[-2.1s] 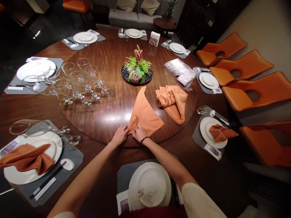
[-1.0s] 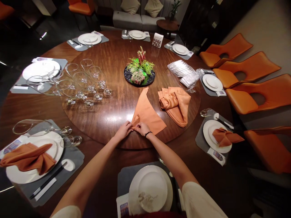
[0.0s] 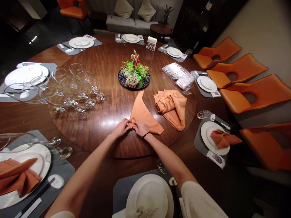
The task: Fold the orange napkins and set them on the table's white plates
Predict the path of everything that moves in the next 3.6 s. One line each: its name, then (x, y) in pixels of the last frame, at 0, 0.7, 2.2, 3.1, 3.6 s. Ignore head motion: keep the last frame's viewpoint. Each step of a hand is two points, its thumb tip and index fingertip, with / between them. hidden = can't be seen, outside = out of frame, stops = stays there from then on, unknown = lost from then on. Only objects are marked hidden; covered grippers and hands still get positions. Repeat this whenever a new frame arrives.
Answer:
orange cloth napkin: (143, 116) (142, 111) (136, 114) (134, 107) (133, 114)
left hand: (132, 126)/(132, 123) (135, 120)/(135, 116) (130, 117)/(130, 118) (127, 109)/(127, 106) (129, 118)/(130, 115)
right hand: (134, 127)/(134, 125) (137, 117)/(136, 116) (134, 121)/(132, 117) (130, 110)/(128, 104) (133, 118)/(130, 113)

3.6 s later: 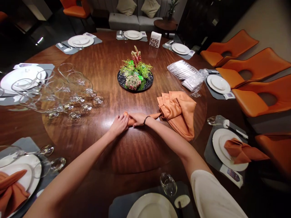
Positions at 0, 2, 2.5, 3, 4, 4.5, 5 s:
orange cloth napkin: (132, 121) outside outside outside outside outside outside
right hand: (133, 125)/(130, 119) outside outside outside outside outside outside

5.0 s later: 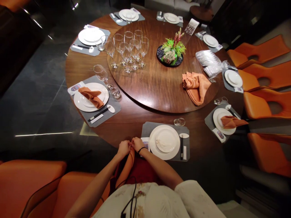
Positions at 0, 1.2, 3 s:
orange cloth napkin: (127, 165) (122, 163) (172, 146)
left hand: (130, 145)/(130, 147) (134, 147)/(132, 142) (194, 156)/(189, 153)

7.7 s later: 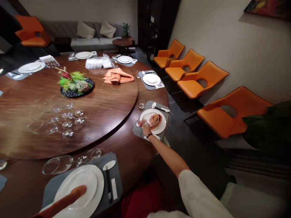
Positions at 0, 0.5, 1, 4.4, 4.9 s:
orange cloth napkin: hidden hidden hidden (112, 43) (102, 38)
clear wine glass: (139, 124) (139, 114) (140, 108) stops
round wooden turntable: (68, 103) (68, 103) (68, 103) (106, 82) (105, 82)

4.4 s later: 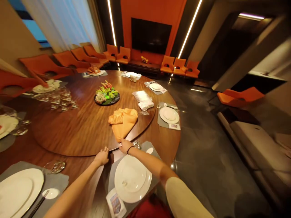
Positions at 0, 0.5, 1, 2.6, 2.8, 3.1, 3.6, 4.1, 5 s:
orange cloth napkin: (123, 127) (132, 113) (139, 102) hidden hidden hidden outside hidden hidden
round wooden turntable: (95, 112) (104, 114) stops
left hand: (106, 159)/(108, 150) (114, 153)/(113, 145) (118, 150)/(114, 143) unknown

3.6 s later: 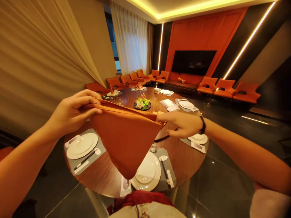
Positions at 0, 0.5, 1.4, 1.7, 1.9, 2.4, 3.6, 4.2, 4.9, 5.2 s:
orange cloth napkin: (127, 136) (132, 125) (122, 124) (116, 126) (122, 119) (139, 120) (138, 123) stops
left hand: (102, 109)/(99, 109) (100, 100)/(91, 102) (109, 120)/(94, 117) (100, 122)/(86, 117) (98, 117)/(84, 115) (125, 100)/(123, 101) (131, 133)/(131, 134) (133, 134)/(133, 133) (131, 133)/(133, 131) (136, 132)/(135, 130)
right hand: (168, 132)/(157, 128) (172, 113)/(177, 109) (153, 122)/(138, 119) (147, 115)/(143, 115) (147, 109)/(152, 107) (144, 96)/(143, 94) (148, 133)/(148, 132) (149, 132)/(145, 131) (149, 130)/(146, 129) (145, 132)/(144, 130)

